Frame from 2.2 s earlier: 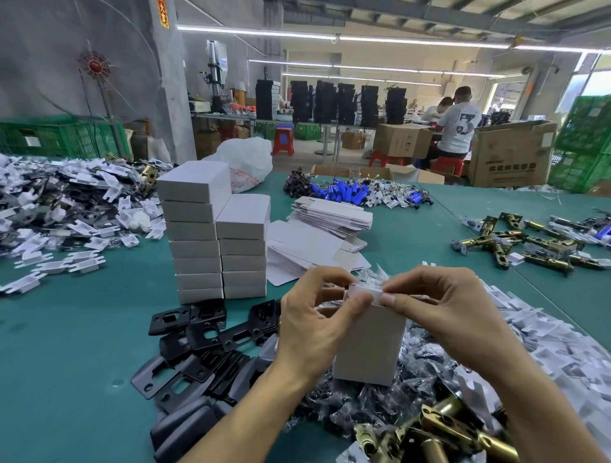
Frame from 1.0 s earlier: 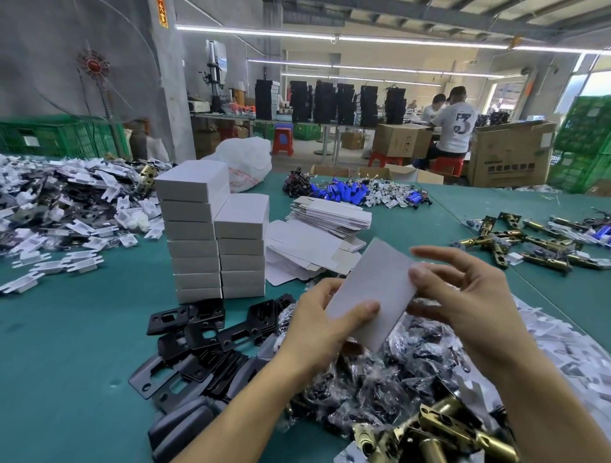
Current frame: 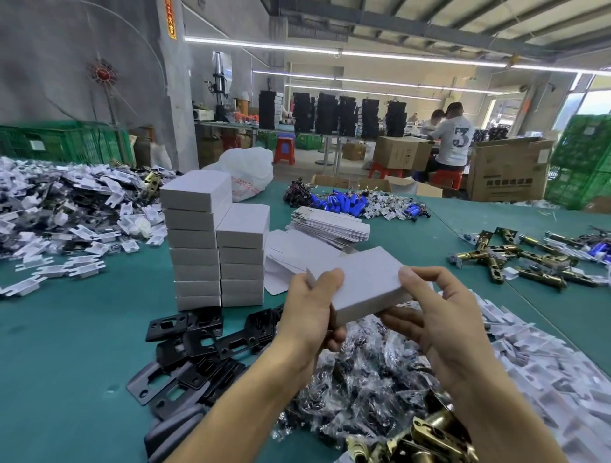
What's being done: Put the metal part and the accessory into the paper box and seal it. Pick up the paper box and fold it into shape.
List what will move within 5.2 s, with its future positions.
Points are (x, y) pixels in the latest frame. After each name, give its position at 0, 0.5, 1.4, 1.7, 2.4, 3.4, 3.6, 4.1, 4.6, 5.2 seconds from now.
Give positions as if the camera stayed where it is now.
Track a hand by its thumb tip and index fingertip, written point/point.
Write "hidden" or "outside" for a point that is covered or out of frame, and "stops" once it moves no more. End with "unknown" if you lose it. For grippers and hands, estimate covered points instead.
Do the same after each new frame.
white paper box: (361, 284) (255, 216) (243, 209) stops
white paper box: (302, 250) (302, 250) (302, 250) (302, 250) (315, 251) (324, 312) (327, 312) (321, 293) (322, 302) (322, 298)
left hand: (334, 272)/(325, 285) (264, 207)/(236, 221) (257, 207)/(253, 231) (276, 220)/(273, 240) (334, 267)/(332, 266) (362, 360)/(344, 253) (357, 356)/(348, 273) (357, 318)/(326, 250) (347, 308)/(327, 285) (355, 303)/(338, 266)
right hand: (400, 272)/(399, 276) (368, 288)/(362, 280) (363, 296)/(356, 290) (363, 299)/(357, 296) (363, 332)/(360, 320) (369, 325)/(360, 311) (360, 326)/(361, 309) (345, 295)/(346, 303) (321, 320)/(318, 313) (332, 301)/(369, 255)

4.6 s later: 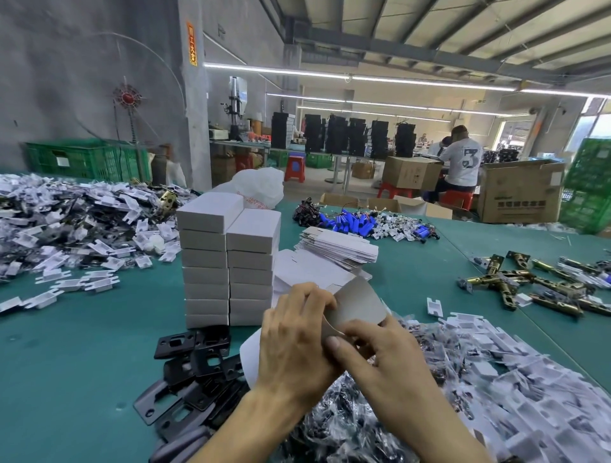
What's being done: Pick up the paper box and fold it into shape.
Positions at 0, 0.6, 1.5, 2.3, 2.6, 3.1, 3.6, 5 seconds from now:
white paper box: (329, 329) (331, 327) (321, 332) (322, 341) (323, 335) (326, 345) (309, 352) (317, 301)
left hand: (354, 334)/(334, 309) (362, 328)/(345, 290) (370, 346)/(342, 285) (369, 350)/(341, 281) (369, 346)/(333, 275) (378, 356)/(337, 295) (356, 338)/(329, 282) (327, 283)/(357, 307)
right hand: (327, 345)/(325, 337) (339, 326)/(376, 281) (359, 292)/(330, 291) (345, 318)/(346, 322) (343, 325)/(325, 308) (346, 325)/(342, 327) (328, 332)/(322, 330) (341, 336)/(333, 331)

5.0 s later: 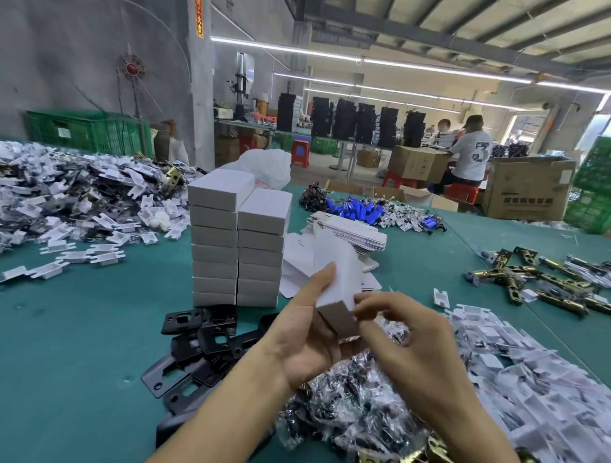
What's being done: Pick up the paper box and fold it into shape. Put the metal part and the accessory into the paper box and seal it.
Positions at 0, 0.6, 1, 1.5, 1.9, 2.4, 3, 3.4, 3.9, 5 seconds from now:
white paper box: (337, 284) (356, 313) (359, 314) (364, 311) (363, 312) (363, 301) (372, 305) (344, 287) (331, 284) (340, 289)
left hand: (344, 268)/(371, 293) (398, 327)/(382, 289) (401, 311)/(389, 288) (389, 301)/(394, 291) (367, 266)/(373, 285) (365, 271)/(362, 269) (375, 287)/(375, 283) (353, 275)/(346, 280) (340, 278)/(333, 279) (350, 281)/(341, 284)
right hand: (355, 321)/(349, 315) (374, 310)/(357, 271) (378, 308)/(358, 266) (360, 320)/(393, 241) unknown

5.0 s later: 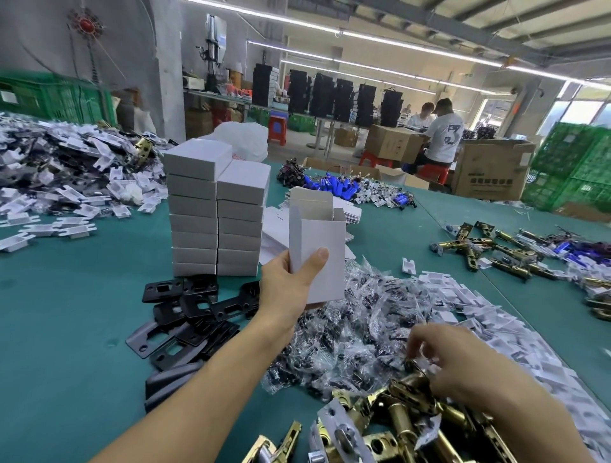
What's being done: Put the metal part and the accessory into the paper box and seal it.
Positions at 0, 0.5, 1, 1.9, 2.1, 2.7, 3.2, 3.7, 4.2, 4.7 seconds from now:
white paper box: (317, 254) (324, 259) (326, 260) (356, 284) (358, 286) (362, 291) (326, 246) (335, 247) (333, 246) (337, 254)
brass door latch: (412, 397) (412, 397) (415, 398) (412, 250) (402, 244) hidden hidden hidden hidden hidden
small white plastic insert: hidden (402, 303) (367, 332) (367, 332) (367, 332) (367, 332) (367, 332) (362, 326) (382, 292) (416, 235)
left hand: (326, 246)/(318, 249) (333, 254)/(323, 253) (333, 254)/(324, 253) (357, 296)/(351, 278) (362, 296)/(355, 277) (366, 307)/(367, 289) (345, 263)/(334, 251) (352, 275)/(342, 260) (352, 272)/(341, 260) (350, 279)/(341, 278)
right hand: (433, 369)/(404, 358) (396, 300)/(391, 280) (411, 408)/(380, 377) (429, 234)/(447, 210) (418, 225)/(440, 201) (367, 257)/(365, 275) (376, 312)/(376, 302) (351, 339)/(350, 292) (352, 333)/(352, 306) (415, 235)/(437, 211)

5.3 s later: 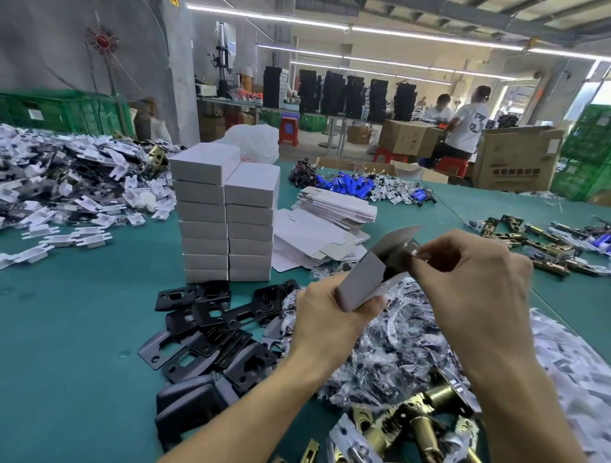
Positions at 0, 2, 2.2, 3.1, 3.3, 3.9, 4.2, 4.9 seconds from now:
white paper box: (372, 277) hidden (356, 291) (370, 277) (371, 280) (367, 272) (344, 255) (338, 257)
black metal strike plate: (242, 314) (231, 274) (309, 230) (390, 250) (391, 263) hidden hidden hidden
right hand: (404, 253)/(408, 253) (240, 267)/(240, 266) (326, 228)/(316, 235) (410, 255)/(405, 244) (395, 265)/(387, 253) (422, 249)/(407, 241) (387, 330)/(389, 306) (406, 334)/(390, 326)

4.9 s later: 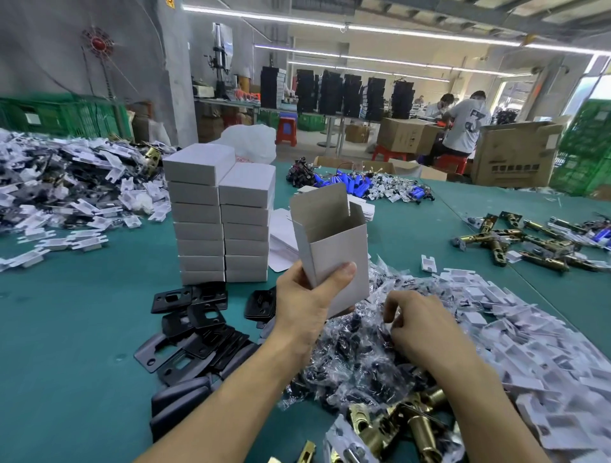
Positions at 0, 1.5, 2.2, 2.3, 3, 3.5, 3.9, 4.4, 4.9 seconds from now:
white paper box: (333, 256) (375, 302) (370, 290) (373, 292) (373, 303) (371, 313) (372, 315) stops
left hand: (365, 271)/(343, 261) (381, 318)/(381, 306) (382, 305)/(378, 292) (381, 304)/(379, 289) (382, 301)/(374, 277) (367, 285)/(366, 270) (366, 282)/(368, 277) (375, 285)/(355, 272) (367, 271)/(364, 268)
right hand: (403, 332)/(388, 325) (375, 282)/(368, 275) (402, 255)/(402, 232) (398, 267)/(400, 233) (390, 290)/(386, 281) (387, 299)/(381, 291) (409, 254)/(409, 253) (384, 283)/(383, 270) (388, 287)/(378, 277)

